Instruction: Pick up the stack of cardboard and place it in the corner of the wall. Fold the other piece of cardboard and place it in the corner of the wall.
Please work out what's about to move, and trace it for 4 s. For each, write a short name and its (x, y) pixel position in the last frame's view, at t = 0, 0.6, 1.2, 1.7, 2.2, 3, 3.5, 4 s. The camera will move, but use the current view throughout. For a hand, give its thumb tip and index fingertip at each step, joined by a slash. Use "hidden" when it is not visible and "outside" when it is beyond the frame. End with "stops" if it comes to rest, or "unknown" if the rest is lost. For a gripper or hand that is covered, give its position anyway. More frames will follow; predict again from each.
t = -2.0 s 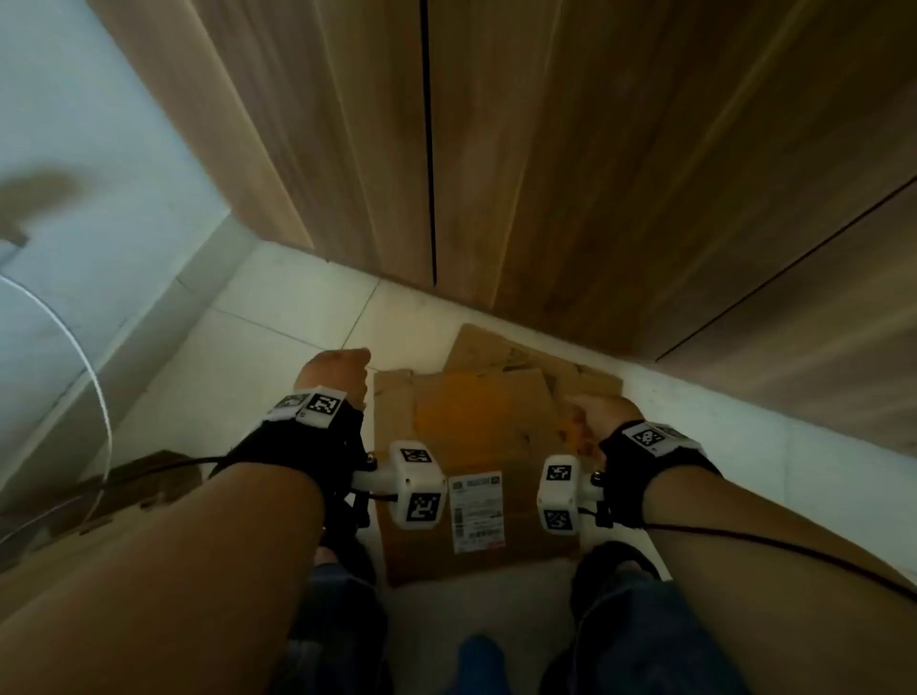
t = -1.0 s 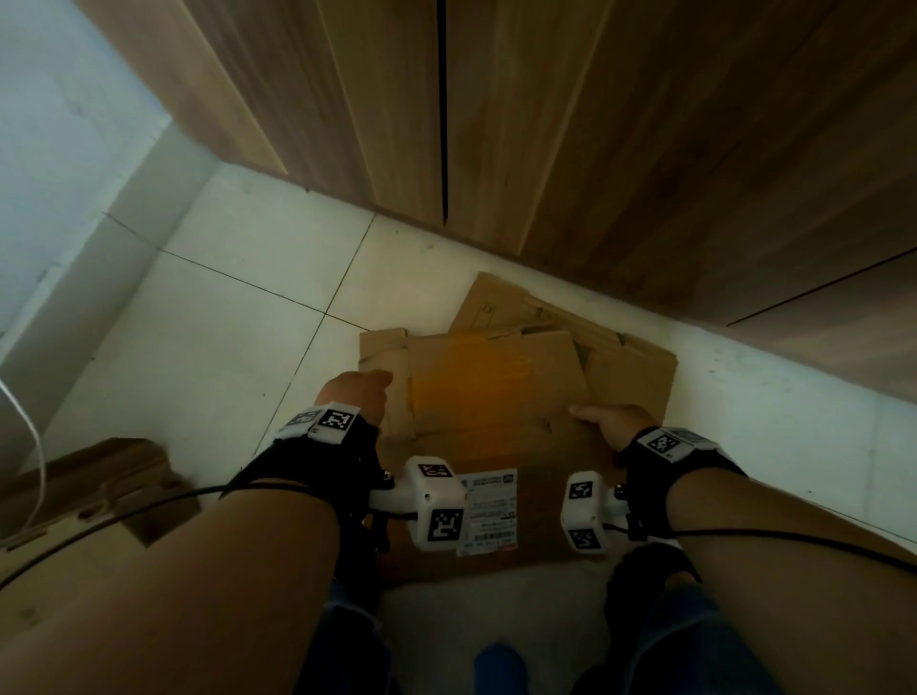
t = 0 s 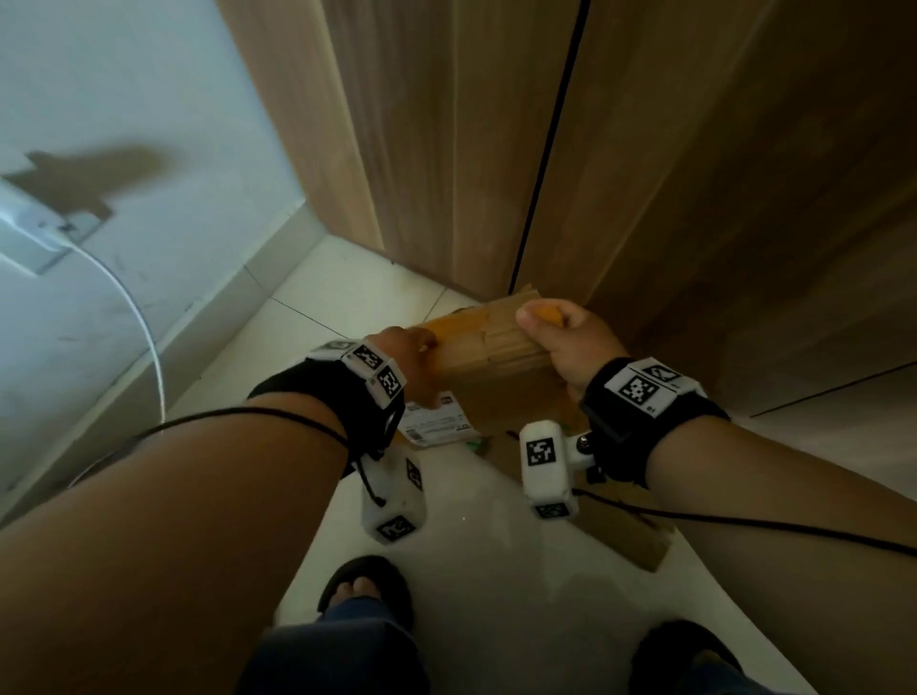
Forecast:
flattened cardboard with orange tape and white labels: (480, 373) (390, 305) (329, 319) (370, 331) (349, 307) stops
flattened cardboard with green tape: (609, 509) (609, 509) (609, 509) (609, 509) (609, 509) (609, 509) (582, 460) (574, 446)
left hand: (443, 399)/(435, 338) (357, 318)/(359, 308) (296, 317)/(297, 329) (331, 354)/(329, 345) (318, 348)/(324, 338) (399, 365)/(407, 363) (456, 390)/(456, 381) (476, 390)/(477, 378)
right hand: (509, 310)/(515, 312) (393, 243)/(416, 227) (386, 342)/(432, 358) (409, 334)/(441, 337) (403, 327)/(415, 319) (567, 421)/(587, 421) (644, 491)/(669, 504) (655, 462)/(672, 462)

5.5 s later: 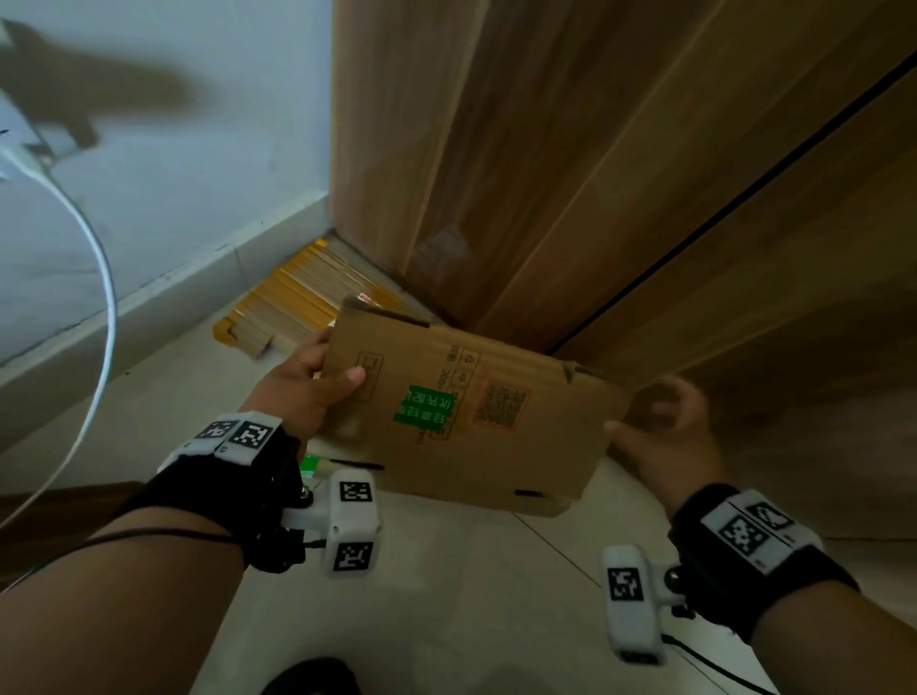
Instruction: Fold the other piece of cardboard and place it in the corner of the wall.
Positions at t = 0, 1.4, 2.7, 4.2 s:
flattened cardboard with green tape: (466, 416) (442, 348) (409, 332) (342, 326)
left hand: (374, 363)/(377, 339) (384, 402)/(366, 372) (384, 358)/(363, 326) (334, 367)/(312, 353)
right hand: (604, 424)/(651, 377) (521, 354)/(516, 347) (464, 397)/(519, 319) (417, 393)/(446, 368)

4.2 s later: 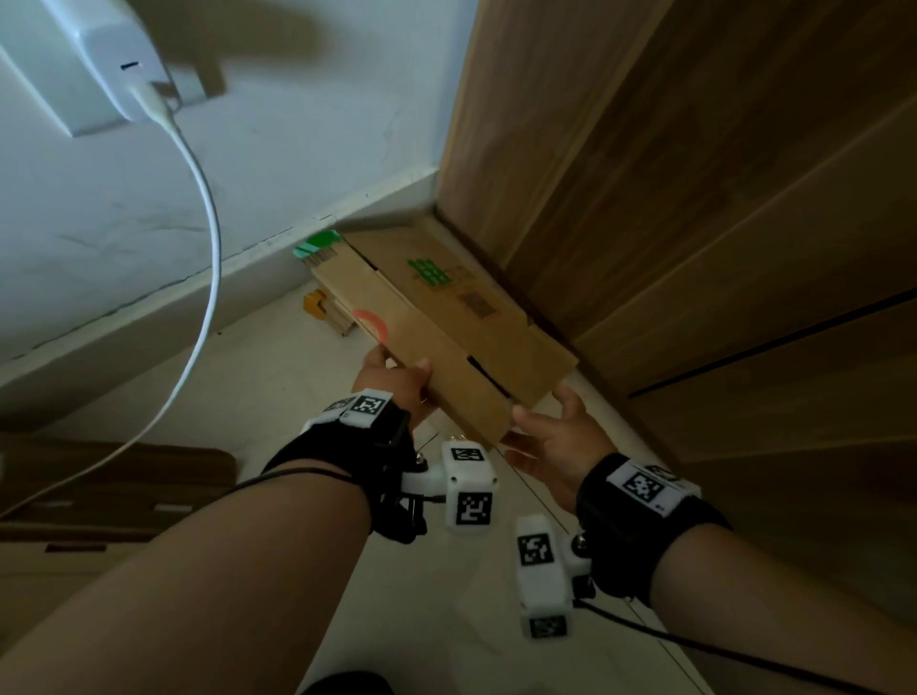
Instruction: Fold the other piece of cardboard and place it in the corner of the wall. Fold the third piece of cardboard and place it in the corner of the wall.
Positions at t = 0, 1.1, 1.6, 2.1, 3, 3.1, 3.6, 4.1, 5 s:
flat cardboard box with printed rectangle: (86, 533) (86, 533) (86, 533) (86, 533) outside outside (241, 606) (471, 627) hidden
left hand: (424, 363)/(401, 343) (334, 463)/(311, 426) (145, 500)/(148, 474) (79, 539)/(92, 488) (93, 555)/(95, 531) (101, 550)/(102, 527) (160, 475)/(158, 460) (161, 416)/(83, 306) unknown
right hand: (511, 408)/(542, 382) (447, 429)/(462, 397) (275, 562)/(276, 527) (136, 631)/(194, 511) (128, 632)/(152, 535) (154, 611)/(154, 545) (388, 542)/(346, 520) (758, 613)/(832, 584) unknown

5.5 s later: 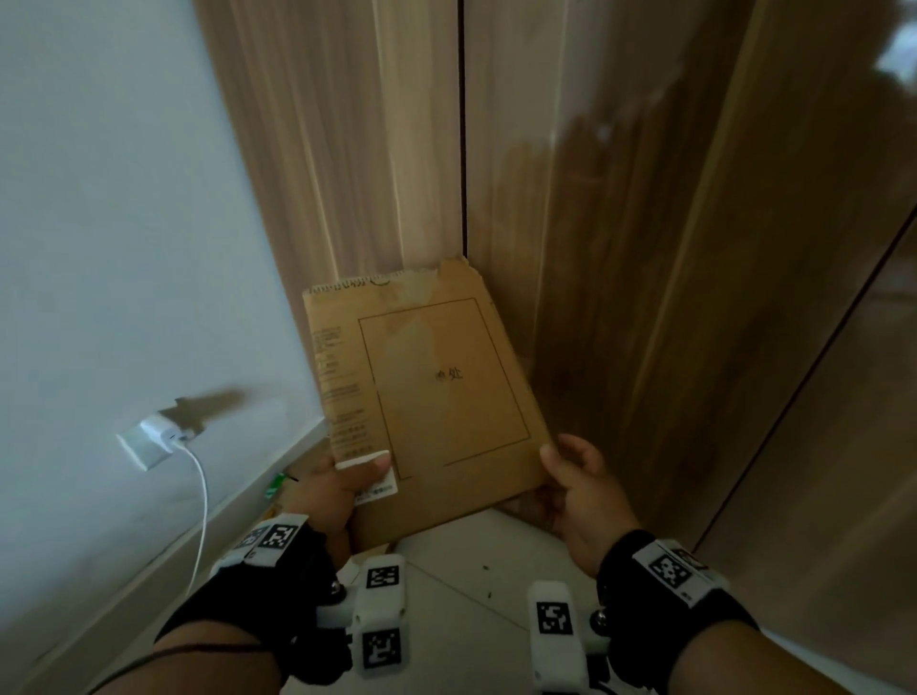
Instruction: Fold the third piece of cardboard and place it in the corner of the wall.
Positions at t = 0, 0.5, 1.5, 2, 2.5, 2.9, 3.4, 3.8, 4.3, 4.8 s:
flat cardboard box with printed rectangle: (436, 394) (435, 393) (424, 404) (430, 404) (446, 408) (456, 411) (446, 408) (449, 417) (479, 430) (479, 448)
left hand: (391, 456)/(386, 437) (373, 456)/(378, 433) (363, 459)/(361, 425) (371, 458)/(368, 418) (390, 460)/(359, 414) (411, 470)/(362, 416) (440, 479)/(383, 417) (465, 485)/(437, 417) (470, 493)/(464, 418) (459, 498)/(463, 453)
right hand: (537, 450)/(546, 433) (546, 463)/(558, 432) (529, 449)/(532, 446) (563, 407)/(524, 409) (515, 453)/(527, 429) (514, 459)/(534, 430) (503, 454)/(526, 423) (495, 453)/(498, 430) (495, 464)/(483, 454) (488, 463)/(493, 460)

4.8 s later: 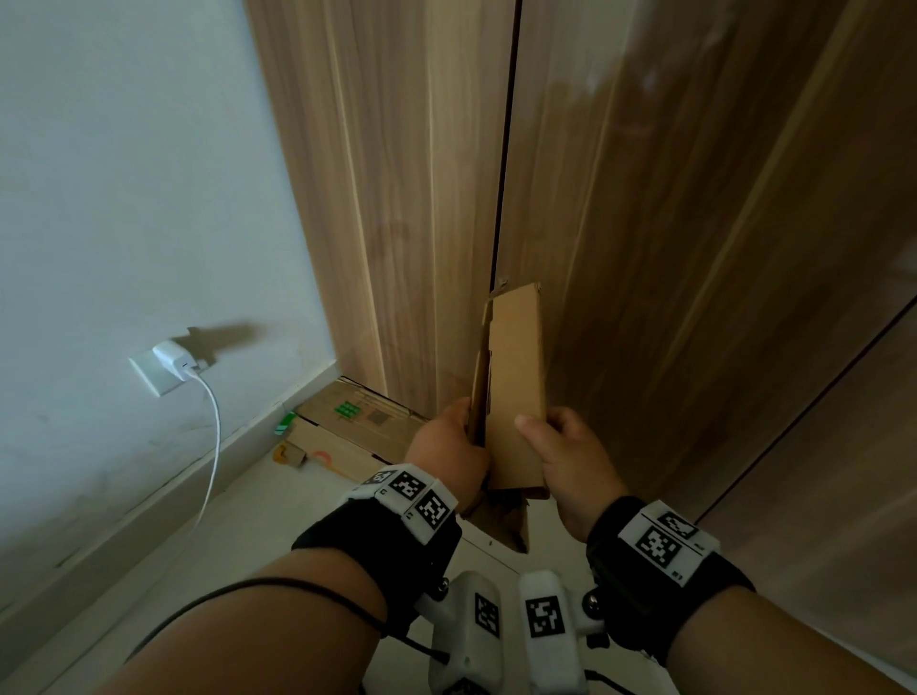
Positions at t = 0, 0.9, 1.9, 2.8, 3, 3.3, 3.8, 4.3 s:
flat cardboard box with printed rectangle: (512, 394) (527, 396) (556, 398) (567, 399) (559, 402) (497, 395) (464, 385) (461, 376)
left hand: (481, 445)/(486, 401) (470, 425)/(470, 369) (492, 438)/(517, 382) (522, 454)/(558, 384) (522, 437)/(549, 376) (452, 382)/(444, 354) (404, 391)/(369, 402) (410, 385)/(373, 390)
right hand: (514, 413)/(519, 411) (521, 412)/(558, 415) (547, 397)/(569, 413) (543, 398)/(548, 417) (545, 398)/(552, 412) (538, 398)/(533, 392) (577, 359)/(523, 382) (540, 380)/(527, 386)

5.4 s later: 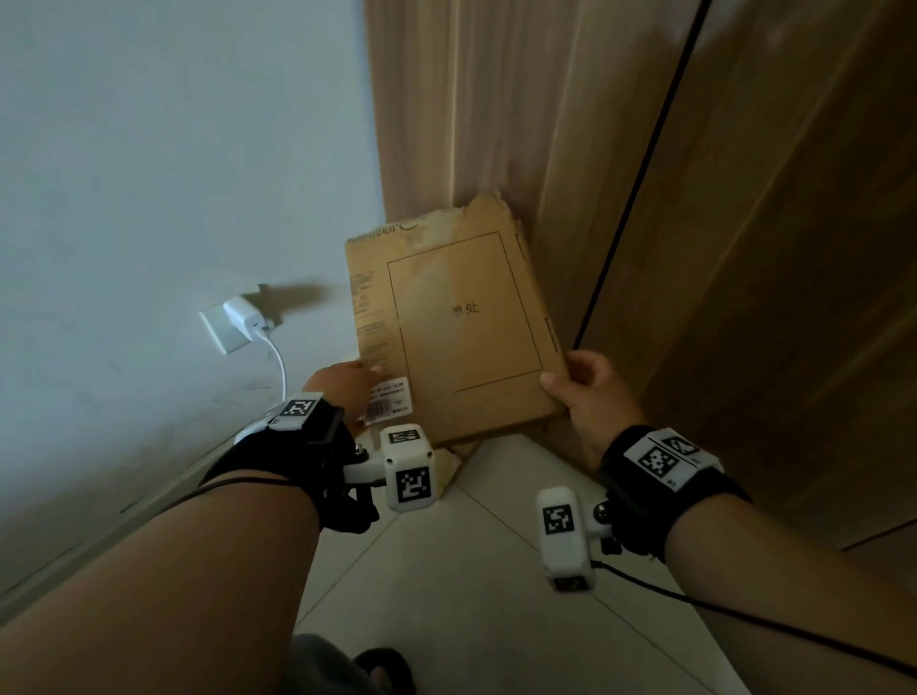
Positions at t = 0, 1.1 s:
flat cardboard box with printed rectangle: (458, 322) (410, 400)
left hand: (385, 371)/(382, 365) (404, 443)/(390, 451)
right hand: (540, 375)/(557, 353) (466, 397)/(484, 370)

